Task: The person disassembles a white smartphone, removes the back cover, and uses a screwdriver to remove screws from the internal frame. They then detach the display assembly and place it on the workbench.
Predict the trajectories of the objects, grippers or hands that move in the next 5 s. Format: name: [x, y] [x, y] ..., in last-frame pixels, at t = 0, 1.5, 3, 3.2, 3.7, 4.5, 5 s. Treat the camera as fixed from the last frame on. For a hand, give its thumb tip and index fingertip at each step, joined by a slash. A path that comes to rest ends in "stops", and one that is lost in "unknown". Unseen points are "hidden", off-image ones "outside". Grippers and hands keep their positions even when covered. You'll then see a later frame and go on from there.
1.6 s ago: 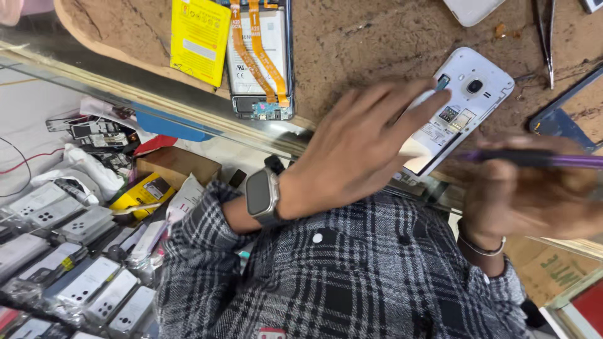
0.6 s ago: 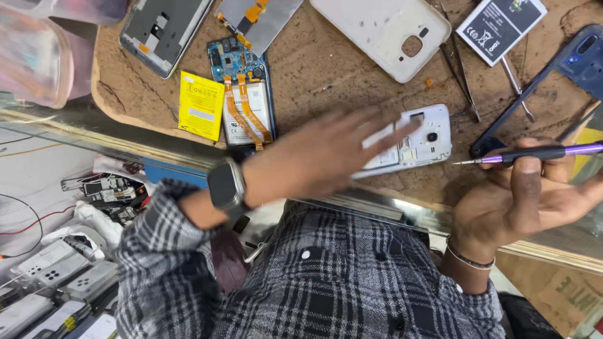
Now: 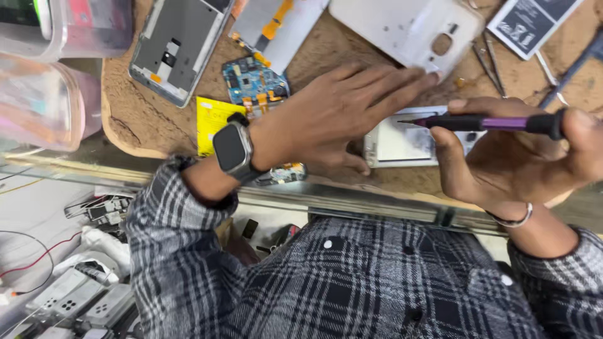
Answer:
purple and black screwdriver: [482, 123] [412, 129] [426, 113] [424, 113] [408, 121] stops
left hand: [358, 177]/[429, 79] [360, 162]/[382, 103] [366, 157]/[380, 107] [367, 157]/[381, 105] [364, 157]/[385, 102] [364, 156]/[385, 103] [367, 147]/[386, 111]
right hand: [436, 133]/[555, 125] [399, 131]/[437, 135] [404, 121]/[463, 104] [401, 121]/[455, 106] [389, 132]/[423, 122] [396, 124]/[439, 106] [399, 128]/[437, 114]

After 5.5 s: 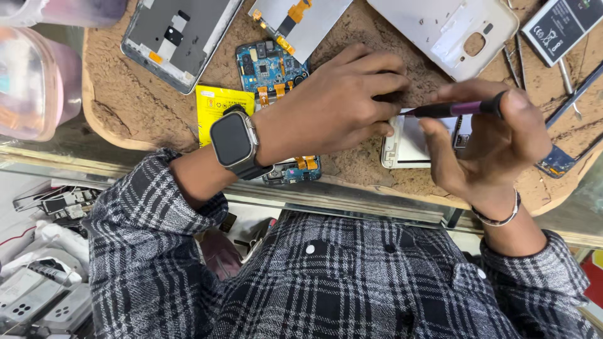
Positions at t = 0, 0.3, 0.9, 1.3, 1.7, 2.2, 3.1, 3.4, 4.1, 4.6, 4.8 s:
purple and black screwdriver: [452, 109] [450, 118] [453, 116] [446, 117] [454, 113] [457, 120] [487, 125] [513, 110] [464, 137] [449, 129] [449, 125]
left hand: [388, 140]/[392, 115] [387, 140]/[387, 113] [386, 141]/[388, 113] [385, 140]/[391, 111] [387, 142]/[391, 111] [383, 143]/[388, 113] [381, 125]/[386, 115] [399, 67]/[406, 45] [431, 86]/[400, 80] [410, 100]/[368, 99] [407, 103]/[367, 99]
right hand: [430, 118]/[501, 99] [432, 126]/[498, 116] [430, 128]/[501, 114] [429, 130]/[494, 109] [426, 126]/[508, 105] [431, 129]/[516, 115] [451, 130]/[563, 131] [461, 118]/[598, 117] [446, 138]/[540, 134] [436, 140]/[503, 119] [437, 138]/[504, 118]

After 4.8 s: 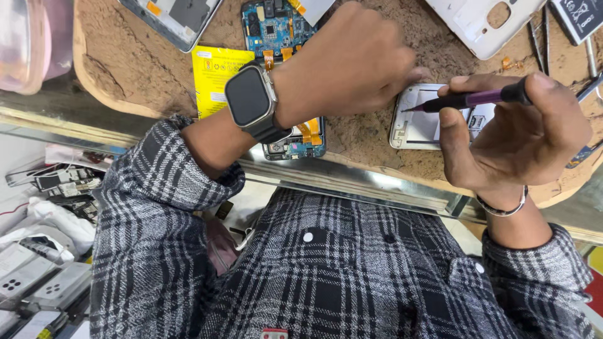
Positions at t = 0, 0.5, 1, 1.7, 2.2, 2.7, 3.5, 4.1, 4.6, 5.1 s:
white smartphone without back cover: [456, 118] [459, 118] [461, 117] [461, 118] [462, 119] [464, 119] [467, 120] stops
purple and black screwdriver: [467, 100] [452, 125] [457, 119] [458, 117] [459, 114] [465, 111] [469, 109] [455, 118] [452, 126] [464, 115]
left hand: [420, 79]/[378, 74] [416, 105]/[376, 74] [413, 106]/[383, 70] [410, 99]/[384, 70] [399, 103]/[378, 73] [391, 109]/[380, 75] [393, 112]/[373, 79] [392, 111]/[372, 77] [390, 108]/[377, 76] [393, 113]/[372, 78]
right hand: [451, 116]/[534, 87] [420, 133]/[495, 128] [430, 128]/[507, 120] [438, 123]/[509, 113] [434, 122]/[495, 105] [454, 122]/[517, 95] [457, 114]/[521, 90] [438, 119]/[497, 103] [417, 131]/[480, 123] [426, 132]/[491, 106]

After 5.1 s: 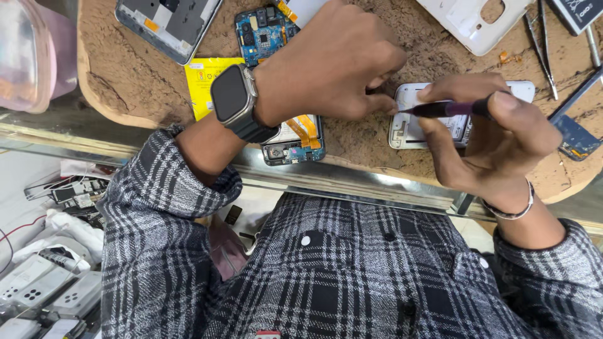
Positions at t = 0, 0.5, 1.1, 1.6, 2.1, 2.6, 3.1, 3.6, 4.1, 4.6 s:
purple and black screwdriver: [448, 109] [435, 117] [439, 113] [441, 114] [439, 109] [438, 110] [439, 107] [451, 101] [446, 98] [451, 105]
left hand: [384, 112]/[360, 78] [385, 112]/[363, 77] [383, 107]/[360, 79] [384, 111]/[359, 80] [382, 110]/[360, 79] [381, 108]/[361, 79] [381, 113]/[361, 76] [381, 113]/[362, 76] [382, 111]/[400, 88] [381, 110]/[390, 102]
right hand: [415, 128]/[468, 99] [421, 123]/[455, 110] [420, 124]/[465, 101] [409, 127]/[470, 97] [421, 121]/[472, 85] [411, 124]/[463, 98] [416, 123]/[471, 94] [422, 112]/[506, 76] [425, 114]/[495, 84] [424, 117]/[499, 96]

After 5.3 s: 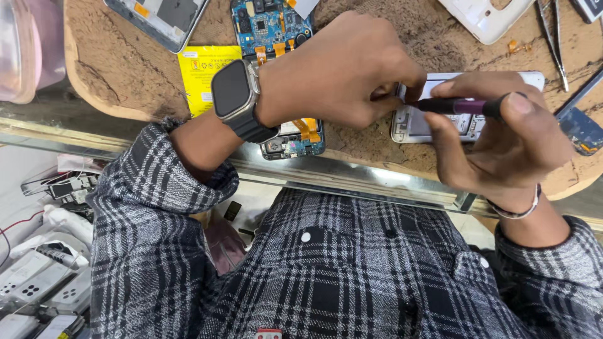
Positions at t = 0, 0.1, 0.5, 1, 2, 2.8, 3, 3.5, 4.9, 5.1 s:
white smartphone without back cover: [465, 107] [465, 107] [465, 108] [472, 103] [485, 103] [494, 107] [500, 105] [508, 115] [520, 144] [497, 137]
purple and black screwdriver: [457, 106] [460, 102] [472, 97] [571, 74] [559, 50] [568, 55] [574, 51] [570, 65] outside outside
left hand: [390, 102]/[399, 92] [390, 103]/[396, 91] [391, 102]/[396, 92] [391, 98]/[376, 96] [407, 95]/[414, 92] [411, 126]/[442, 115] [404, 137]/[446, 121] [397, 141]/[450, 125] [405, 129]/[501, 123] [403, 127]/[474, 117]
right hand: [433, 117]/[512, 97] [440, 116]/[517, 93] [450, 109]/[546, 93] [535, 82]/[572, 55] [509, 74]/outside [522, 67]/outside [524, 69]/outside [521, 82]/outside [563, 73]/outside [601, 57]/outside

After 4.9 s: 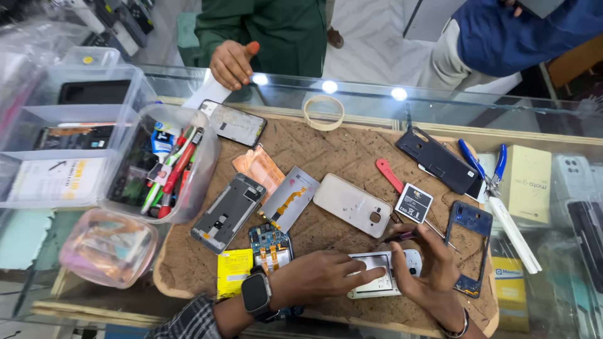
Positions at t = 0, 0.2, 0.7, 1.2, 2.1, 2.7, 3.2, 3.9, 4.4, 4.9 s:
white smartphone without back cover: [383, 274] [382, 276] [383, 274] [375, 270] [367, 263] [367, 263] [367, 263] [367, 263] [366, 265] [362, 266]
purple and black screwdriver: [403, 235] [415, 230] [422, 223] [418, 232] [420, 245] [416, 256] [416, 253] [409, 265] [381, 276] [373, 299]
left hand: [347, 283]/[384, 271] [348, 285]/[378, 273] [355, 279]/[374, 276] [359, 283]/[373, 284] [330, 246]/[344, 232] [340, 280]/[357, 261] [345, 262]/[366, 241] [325, 249]/[346, 229] [342, 276]/[358, 258] [338, 277]/[344, 273]
right hand: [394, 246]/[422, 223] [403, 239]/[439, 217] [411, 229]/[451, 207] [417, 241]/[418, 232] [432, 248]/[424, 245] [428, 261]/[422, 256] [423, 262]/[422, 254] [405, 273]/[410, 259] [379, 294]/[397, 260] [370, 303]/[374, 283]

